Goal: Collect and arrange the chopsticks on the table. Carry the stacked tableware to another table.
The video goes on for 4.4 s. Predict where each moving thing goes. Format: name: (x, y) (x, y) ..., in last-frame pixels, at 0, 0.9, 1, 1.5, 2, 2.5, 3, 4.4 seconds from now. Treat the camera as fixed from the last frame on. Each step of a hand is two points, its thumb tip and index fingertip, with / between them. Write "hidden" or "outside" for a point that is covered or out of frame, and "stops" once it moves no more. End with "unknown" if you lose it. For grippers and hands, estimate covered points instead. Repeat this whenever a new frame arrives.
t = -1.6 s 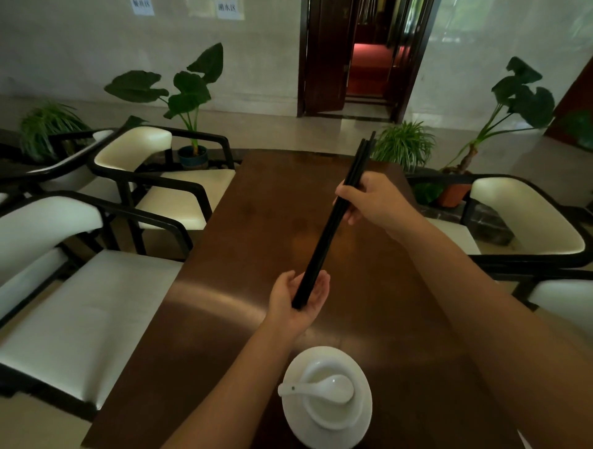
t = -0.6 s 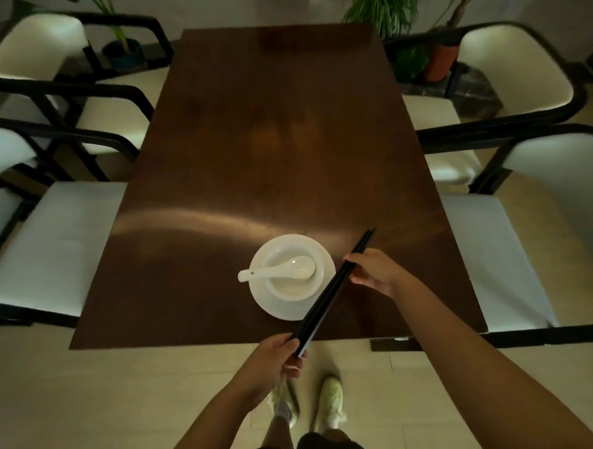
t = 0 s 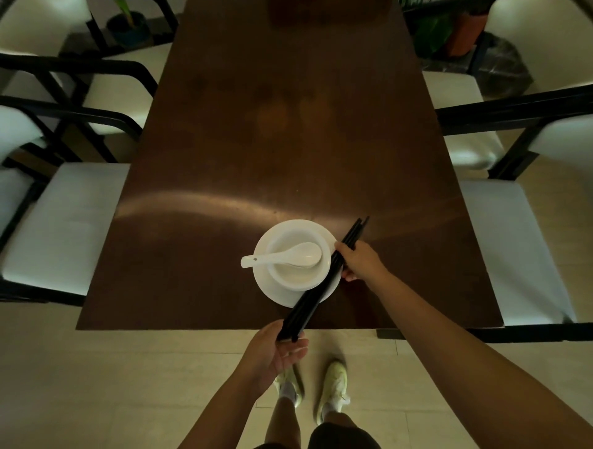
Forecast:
bundle of black chopsticks: (323, 280) (325, 279) (324, 281) (324, 281) (325, 284) (362, 309) outside hidden
stacked white ceramic spoons: (285, 256) (285, 256) (285, 256) (285, 256) (287, 258) (326, 277) (527, 402) hidden
stacked small white dishes: (298, 259) (298, 259) (298, 259) (298, 259) (299, 260) (339, 280) (541, 415) hidden
large white plate: (297, 264) (297, 264) (297, 264) (297, 264) (297, 264) (334, 282) (519, 407) hidden
left hand: (284, 322)/(300, 324) (270, 323)/(291, 327) (256, 325)/(276, 333) (244, 244)/(250, 245) (263, 249)/(270, 246) (304, 260)/(309, 257) (459, 347)/(470, 352) outside
right hand: (336, 243)/(340, 255) (339, 270)/(334, 271) (336, 273)/(334, 272) (336, 275)/(333, 268) (336, 281)/(335, 271) (380, 311)/(377, 300) outside unknown

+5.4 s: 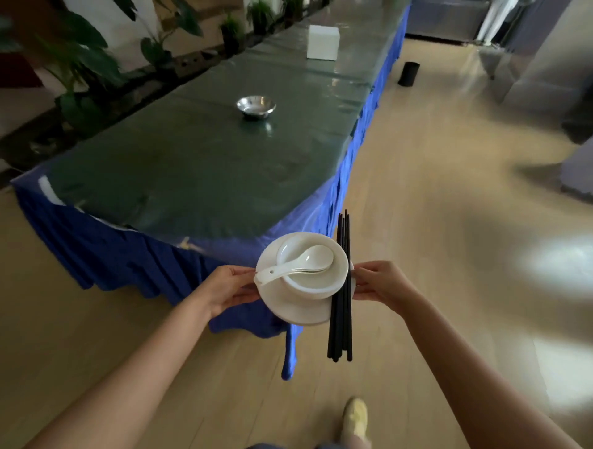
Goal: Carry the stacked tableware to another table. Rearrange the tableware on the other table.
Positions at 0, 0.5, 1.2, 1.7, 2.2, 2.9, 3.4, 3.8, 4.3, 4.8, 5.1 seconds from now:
bundle of black chopsticks: (343, 287) (325, 182) (283, 151) (275, 158) (275, 158) (275, 157) (257, 100) (203, 127) (182, 182) (179, 190) (178, 188)
stacked white ceramic spoons: (297, 265) (296, 172) (267, 145) (263, 154) stops
stacked small white dishes: (311, 266) (303, 174) (269, 149) (266, 159) stops
large white plate: (305, 279) (301, 184) (270, 158) (266, 168) stops
left hand: (262, 274)/(269, 275) (274, 192)/(279, 187) (257, 164)/(256, 165) (258, 175)/(256, 172) (251, 181)/(248, 180) (292, 162)/(296, 157) (272, 123)/(279, 119) (230, 151)/(230, 147) (207, 194)/(203, 198) (213, 201)/(192, 202) (218, 205)/(200, 197)
right hand: (352, 273)/(344, 278) (327, 168)/(322, 172) (280, 144)/(278, 143) (273, 154)/(269, 158) (274, 153)/(271, 156) (251, 147)/(253, 148) (240, 82)/(243, 78) (180, 111)/(185, 107) (159, 172)/(162, 168) (157, 180)/(153, 175) (177, 187)/(159, 183)

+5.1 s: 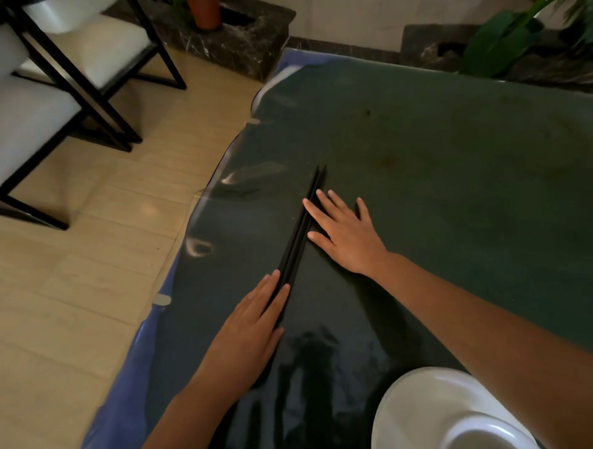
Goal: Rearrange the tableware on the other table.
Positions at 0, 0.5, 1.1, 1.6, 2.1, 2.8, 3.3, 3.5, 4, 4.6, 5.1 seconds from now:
stacked white ceramic spoons: outside outside outside outside outside outside (415, 295) (386, 253) (368, 241) (374, 244) (374, 244)
left hand: (278, 334)/(284, 289) (278, 325)/(281, 283) (281, 328)/(282, 286) (284, 328)/(289, 290) (348, 389)/(348, 365) outside (385, 343)/(406, 340) (365, 298)/(372, 293) (358, 280)/(353, 272) (417, 410)/(400, 331) outside
right hand: (309, 232)/(306, 198) (299, 234)/(301, 199) (304, 240)/(307, 202) (300, 234)/(302, 204) (454, 337)/(438, 336) outside/(501, 434) (448, 271)/(432, 252) (410, 227)/(395, 217) (384, 212)/(376, 212) (477, 314)/(469, 283) outside

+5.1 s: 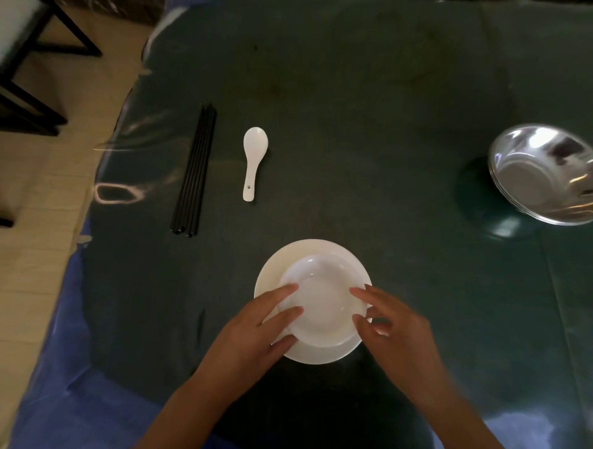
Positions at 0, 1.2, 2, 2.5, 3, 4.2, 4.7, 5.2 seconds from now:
stacked small white dishes: (323, 300) (336, 169) stops
large white plate: (313, 301) (313, 301) (313, 301) (319, 301) (414, 253) (418, 208) (417, 190) (415, 176)
left hand: (290, 345)/(300, 312) (313, 198)/(313, 183) (273, 303)/(251, 272) (267, 305)/(270, 288) (366, 253)/(369, 236) (396, 265)/(404, 243) (384, 238)/(399, 217) (389, 229)/(400, 209)
right hand: (352, 323)/(347, 293) (364, 177)/(356, 163) (364, 313)/(380, 275) (372, 318)/(367, 294) (466, 269)/(459, 243) (443, 254)/(442, 239) (435, 234)/(436, 219) (433, 223)/(435, 208)

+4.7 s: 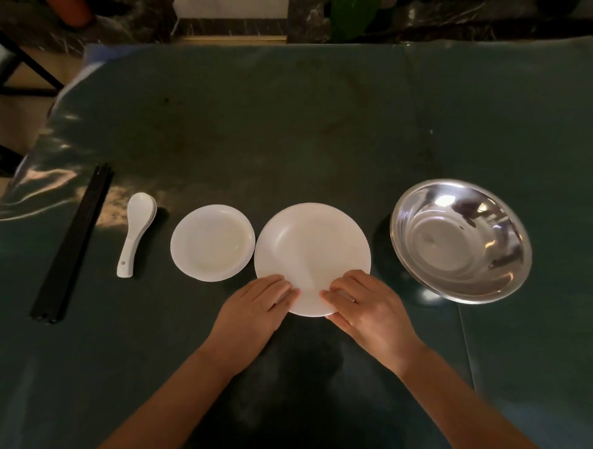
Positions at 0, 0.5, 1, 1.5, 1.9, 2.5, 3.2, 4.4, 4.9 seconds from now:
stacked white ceramic spoons: (135, 231) (135, 231) (135, 231) (135, 231) (135, 231) (135, 231) (135, 231) (127, 221) (132, 215)
stacked small white dishes: (212, 243) (212, 243) (212, 243) (212, 243) (212, 243) (201, 236) (195, 218) (194, 228) (194, 228)
large white plate: (312, 259) (311, 243) (309, 227) (309, 227) (314, 218) stops
left hand: (277, 316)/(291, 293) (282, 306)/(292, 283) (282, 287)/(288, 267) (289, 270)/(293, 255) (200, 303)/(178, 260) (178, 264)/(180, 260) (155, 227)/(157, 223) (117, 261)/(121, 246) (92, 284)/(91, 248)
right hand: (331, 311)/(329, 296) (331, 297)/(331, 281) (325, 281)/(326, 264) (325, 287)/(327, 263) (264, 235)/(265, 211) (231, 209)/(219, 212) (215, 193)/(206, 188) (140, 188)/(134, 194) (123, 173)/(135, 176)

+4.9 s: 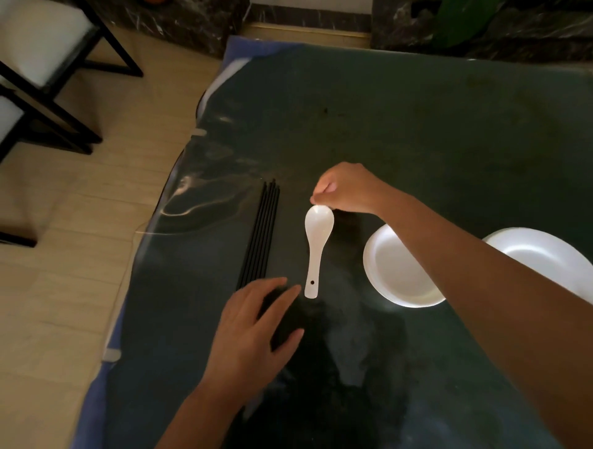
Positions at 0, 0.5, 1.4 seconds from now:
left hand: (300, 332)/(297, 289) (252, 369)/(264, 325) (252, 342)/(261, 303)
right hand: (311, 198)/(313, 200) (267, 197)/(266, 177) (272, 186)/(272, 171)

